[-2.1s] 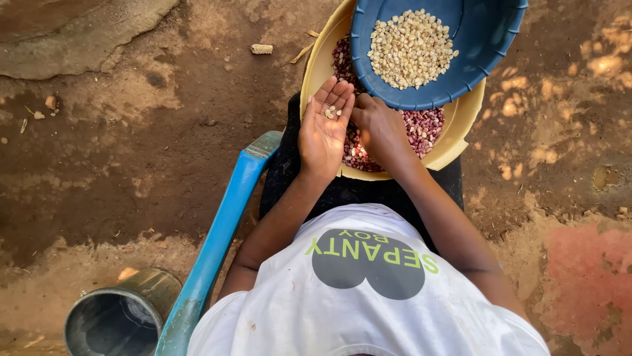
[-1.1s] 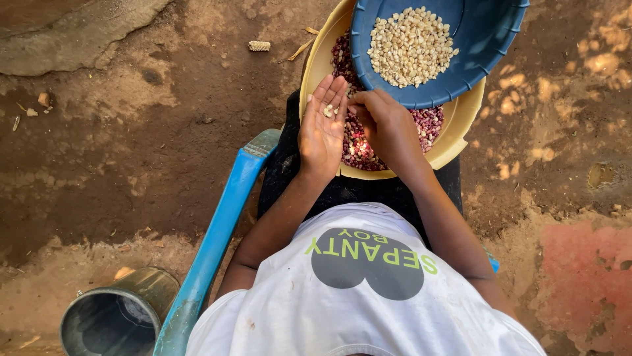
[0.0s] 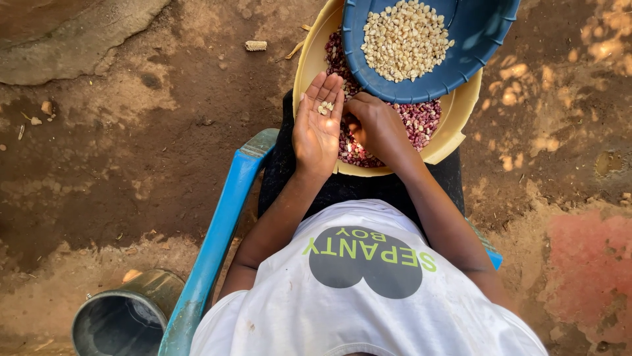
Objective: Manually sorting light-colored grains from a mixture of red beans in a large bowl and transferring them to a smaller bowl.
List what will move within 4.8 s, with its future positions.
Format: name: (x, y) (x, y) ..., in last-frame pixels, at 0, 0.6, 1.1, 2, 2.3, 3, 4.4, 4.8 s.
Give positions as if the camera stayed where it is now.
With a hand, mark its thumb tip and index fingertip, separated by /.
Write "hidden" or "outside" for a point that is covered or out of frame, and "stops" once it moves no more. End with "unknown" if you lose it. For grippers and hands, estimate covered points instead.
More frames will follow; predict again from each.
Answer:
handful of light-colored grains: (325, 108) (322, 109) (323, 109) (321, 117) (322, 121) stops
large yellow bowl of red beans: (387, 82) (387, 82) (387, 82) (384, 81) (385, 88) (378, 94) stops
left hand: (301, 96)/(322, 74) (300, 97)/(318, 74) (300, 96)/(318, 73) (299, 97)/(317, 103) (303, 96)/(319, 100) (301, 105)/(321, 97) (302, 105)/(326, 91) (301, 106)/(325, 91)
right hand: (352, 127)/(350, 116) (353, 110)/(339, 111) (357, 103)/(342, 97) (386, 168)/(383, 163) (380, 180)/(383, 178) (405, 142)/(403, 133) (392, 139)/(388, 135) (389, 141)/(385, 136)

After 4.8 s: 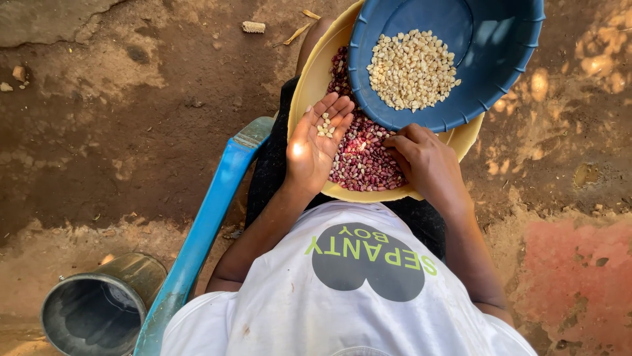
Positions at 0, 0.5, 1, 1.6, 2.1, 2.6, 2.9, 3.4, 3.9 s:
left hand: (308, 108)/(334, 94) (309, 105)/(336, 93) (312, 108)/(339, 97) (307, 107)/(333, 94) (305, 107)/(331, 93) (304, 106)/(331, 92) (304, 107)/(330, 91) (302, 105)/(328, 90) (316, 108)/(347, 97)
right hand: (392, 151)/(389, 146) (394, 148)/(395, 141) (372, 139)/(373, 136) (377, 151)/(374, 146) (377, 155)/(372, 152) (383, 151)/(368, 146) (360, 169)/(355, 159) (375, 163)/(375, 157) (364, 141)/(363, 137)

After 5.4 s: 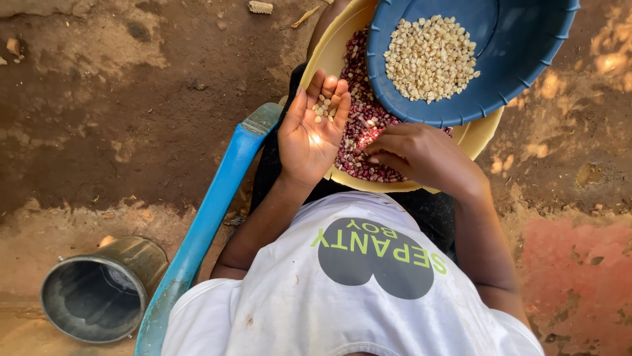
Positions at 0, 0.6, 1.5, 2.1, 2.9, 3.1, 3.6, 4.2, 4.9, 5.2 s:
handful of light-colored grains: (323, 108) (324, 108) (326, 86) (328, 92) (324, 90) stops
left hand: (298, 91)/(320, 74) (297, 90)/(317, 74) (301, 64)/(339, 39) (303, 71)/(340, 52) (296, 72)/(330, 46) (300, 74)/(331, 45) (297, 76)/(333, 53) stops
right hand: (375, 158)/(371, 153) (364, 118)/(339, 109) (362, 108)/(352, 96) (371, 80)/(367, 60) (356, 120)/(350, 121) (368, 96)/(365, 87) (357, 123)/(352, 120) (354, 132)/(339, 123) (352, 129)/(338, 112) (342, 127)/(336, 109)

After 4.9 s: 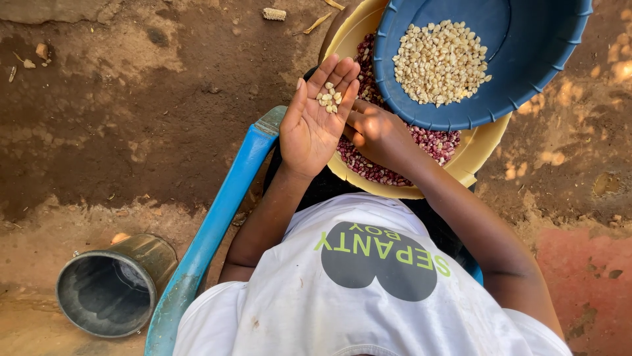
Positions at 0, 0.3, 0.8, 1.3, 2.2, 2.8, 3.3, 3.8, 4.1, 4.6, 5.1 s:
right hand: (358, 133)/(344, 117) (348, 131)/(341, 113) (359, 133)/(344, 123) (353, 134)/(337, 115) (337, 132)/(327, 110) (338, 130)/(338, 118) (361, 106)/(361, 95) (350, 101)/(339, 89) (366, 87)/(362, 72) (359, 110)/(341, 100) (363, 106)/(351, 101)

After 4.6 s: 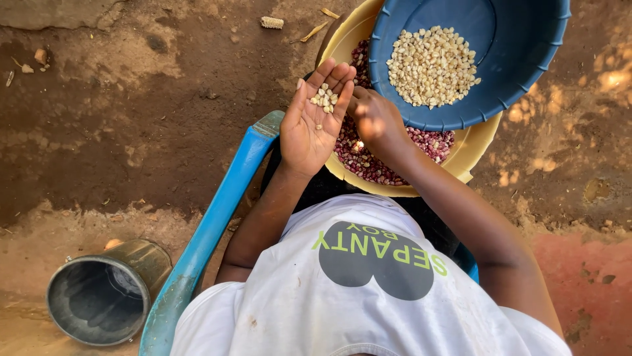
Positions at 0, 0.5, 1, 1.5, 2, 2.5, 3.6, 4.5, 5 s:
handful of light-colored grains: (324, 98) (324, 98) (324, 96) (323, 94) (324, 96) (319, 99) (319, 96) (322, 95) (350, 112)
left hand: (302, 82)/(332, 62) (301, 82)/(331, 61) (302, 81)/(333, 59) (301, 81)/(331, 54) (301, 80)/(331, 56) (295, 83)/(325, 59) (295, 81)/(326, 57) (298, 80)/(331, 56) (336, 85)/(367, 84)
right hand: (357, 112)/(340, 103) (361, 109)/(350, 104) (349, 108)/(349, 107) (368, 94)/(361, 77) (371, 95)/(353, 75) (360, 125)/(340, 102) (388, 155)/(378, 136) (399, 146)/(385, 132) (370, 110)/(360, 99)

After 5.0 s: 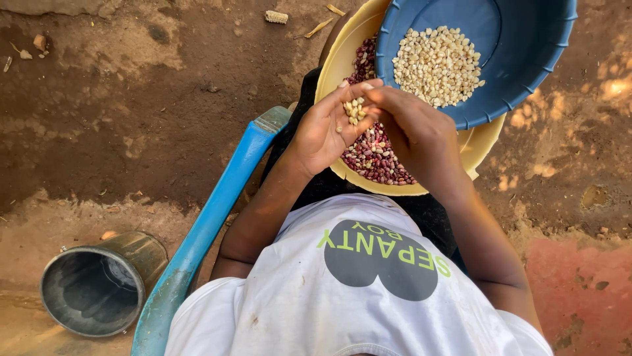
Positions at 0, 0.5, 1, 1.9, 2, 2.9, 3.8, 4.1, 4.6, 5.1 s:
handful of light-colored grains: (354, 110) (342, 103) (348, 107) (344, 105) (344, 105) (342, 104) (340, 97) stops
left hand: (342, 82)/(373, 83) (327, 80)/(359, 73) (336, 83)/(368, 76) (328, 82)/(361, 72) (329, 83)/(362, 73) (329, 84)/(360, 74) (319, 77)/(353, 64) stops
right hand: (377, 109)/(368, 96) (388, 139)/(384, 132) (379, 118)/(378, 103) (361, 166)/(367, 165) (365, 164)/(368, 164) (369, 165)/(361, 154) (355, 136)/(349, 132) (350, 131)/(347, 120) (375, 124)/(370, 115) (370, 96)/(366, 79)

